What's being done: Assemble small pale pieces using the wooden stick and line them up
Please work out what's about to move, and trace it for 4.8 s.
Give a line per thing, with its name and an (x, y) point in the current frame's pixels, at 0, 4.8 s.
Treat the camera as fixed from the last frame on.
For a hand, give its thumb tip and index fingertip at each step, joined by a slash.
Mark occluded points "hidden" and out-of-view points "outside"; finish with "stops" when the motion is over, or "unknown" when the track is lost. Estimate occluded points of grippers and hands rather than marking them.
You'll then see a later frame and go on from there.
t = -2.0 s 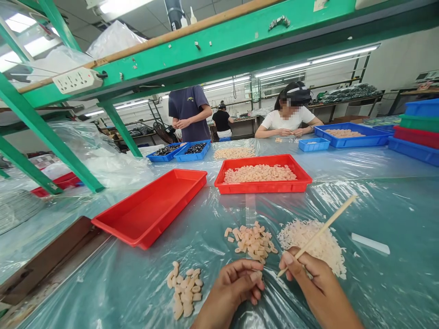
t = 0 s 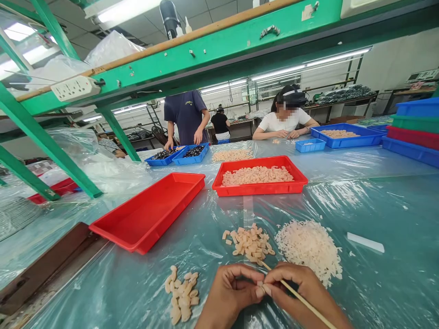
wooden stick: (298, 296) (336, 278)
left hand: (270, 291)/(263, 282) (209, 303)/(221, 293)
right hand: (266, 284)/(263, 294) (287, 262)/(277, 263)

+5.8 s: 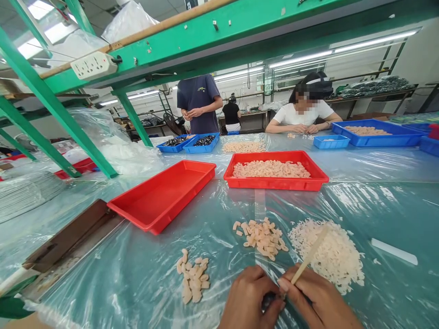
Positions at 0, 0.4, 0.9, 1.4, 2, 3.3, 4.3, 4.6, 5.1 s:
wooden stick: (307, 260) (303, 279) (312, 256) (303, 268) (347, 242) (329, 248) (308, 297) (318, 298) (353, 286)
small pale piece: (283, 298) (282, 298) (281, 298) (278, 290) (273, 279) hidden hidden hidden hidden
small pale piece: hidden hidden hidden hidden hidden hidden (273, 272) (276, 275) (280, 285)
left hand: (279, 302)/(285, 299) (277, 299)/(283, 305) (275, 300)/(282, 302) (276, 297)/(279, 307) (277, 272)/(276, 270) (213, 260)/(223, 263) (274, 275)/(282, 261) (284, 281)/(284, 269) (280, 284)/(289, 289)
right hand: (282, 278)/(282, 301) (281, 285)/(281, 304) (279, 277)/(282, 301) (274, 285)/(278, 306) (299, 257)/(296, 278) (289, 264)/(293, 291) (284, 276)/(277, 284) (288, 279)/(281, 286) (318, 248)/(314, 253)

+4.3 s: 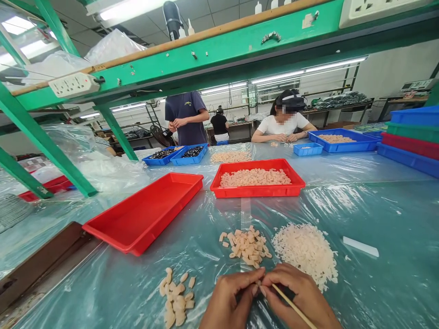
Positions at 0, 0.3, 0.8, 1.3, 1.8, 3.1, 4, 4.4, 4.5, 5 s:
wooden stick: (292, 304) (300, 304) (329, 287) (298, 245) (274, 270) (290, 264) (318, 242) (313, 243) (312, 244) (326, 293)
small pale piece: (259, 283) (260, 286) (265, 296) (270, 306) hidden (270, 306) (256, 280) (238, 248) hidden hidden
left hand: (259, 287)/(267, 271) (266, 291)/(267, 278) (265, 295)/(274, 299) (267, 312)/(269, 305) (264, 307)/(268, 309) (266, 312)/(270, 309) (258, 281)/(257, 278) (240, 253)/(241, 245) (236, 254)/(238, 243) (238, 286)/(245, 288)
right hand: (269, 286)/(262, 295) (273, 289)/(266, 297) (298, 253)/(295, 259) (274, 271)/(275, 293) (266, 287)/(267, 308) (265, 285)/(267, 309) (279, 263)/(277, 282) (278, 261)/(279, 288) (278, 262)/(279, 288) (267, 276)/(259, 285)

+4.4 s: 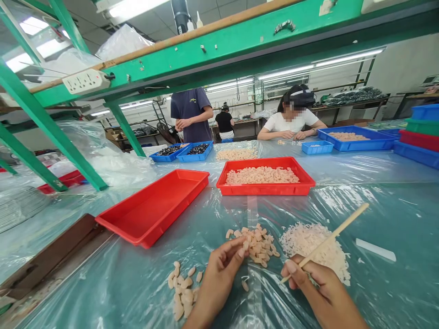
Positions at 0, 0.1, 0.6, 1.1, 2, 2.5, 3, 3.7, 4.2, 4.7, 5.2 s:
wooden stick: (324, 243) (324, 243) (338, 295) (300, 306) (339, 284) (286, 259) (292, 261) (289, 281) (315, 245) (310, 248) (301, 251)
small pale piece: (245, 285) (245, 285) (245, 277) (267, 288) (272, 301) (274, 307) (273, 314) (272, 314) (271, 314) (245, 256) hidden
left hand: (248, 250)/(248, 242) (243, 251)/(245, 240) (245, 282)/(252, 284) (269, 295)/(276, 285) (268, 316)/(291, 314) (264, 319)/(276, 321) (267, 319)/(275, 317) (264, 320)/(270, 323) (274, 315)/(272, 314) (247, 255)/(242, 237) (190, 268)/(199, 265)
right hand: (288, 260)/(288, 286) (287, 260)/(288, 287) (276, 274)/(267, 282) (276, 289)/(272, 302) (311, 245)/(299, 239) (273, 288)/(278, 315) (273, 290)/(271, 307) (266, 302)/(268, 321) (284, 266)/(284, 291) (281, 265)/(285, 294) (274, 272)/(280, 299)

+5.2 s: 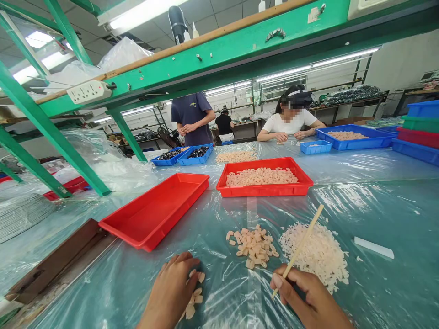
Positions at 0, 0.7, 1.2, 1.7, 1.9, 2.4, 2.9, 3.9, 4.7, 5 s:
wooden stick: (298, 250) (292, 299) (295, 297) (293, 302) (294, 305) (301, 307) (347, 283) (292, 280) (329, 262) (336, 252)
small pale piece: hidden (257, 286) (264, 289) (264, 294) (266, 296) (262, 298) (272, 311) hidden (275, 313) (267, 296)
left hand: (191, 270)/(201, 266) (264, 292)/(261, 285) (270, 290)/(270, 286) (265, 298)/(263, 267) (262, 303)/(268, 274) (258, 309)/(259, 284) (269, 319)/(277, 304) (269, 314)/(276, 318) (266, 318)/(275, 319) (273, 297)/(267, 290)
right hand: (272, 271)/(280, 298) (270, 290)/(265, 298) (272, 289)/(271, 298) (277, 292)/(268, 302) (279, 298)/(271, 309) (290, 302)/(280, 312) (304, 246)/(293, 240) (269, 292)/(278, 319) (275, 279)/(285, 308) (281, 270)/(290, 302)

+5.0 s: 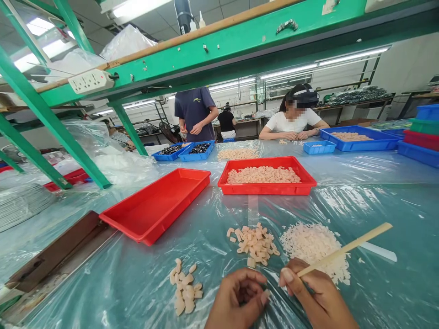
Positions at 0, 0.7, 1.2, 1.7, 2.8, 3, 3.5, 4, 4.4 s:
wooden stick: (340, 252) (314, 248) (322, 264) (284, 291) (323, 286) (335, 278) (296, 260) (285, 287) (298, 260)
small pale piece: hidden hidden hidden (263, 292) (266, 295) (272, 304) stops
left hand: (273, 295)/(266, 287) (205, 253)/(214, 247) (218, 266)/(225, 268) (263, 297)/(268, 293) (263, 297)/(271, 298) (269, 307)/(281, 304) (268, 305)/(275, 304) (266, 306)/(272, 310) (265, 310)/(273, 306)
right hand: (283, 268)/(291, 300) (283, 271)/(284, 306) (277, 273)/(270, 283) (272, 292)/(268, 302) (304, 250)/(301, 256) (314, 238)/(303, 232) (276, 278)/(280, 305) (270, 290)/(276, 314) (272, 280)/(274, 310)

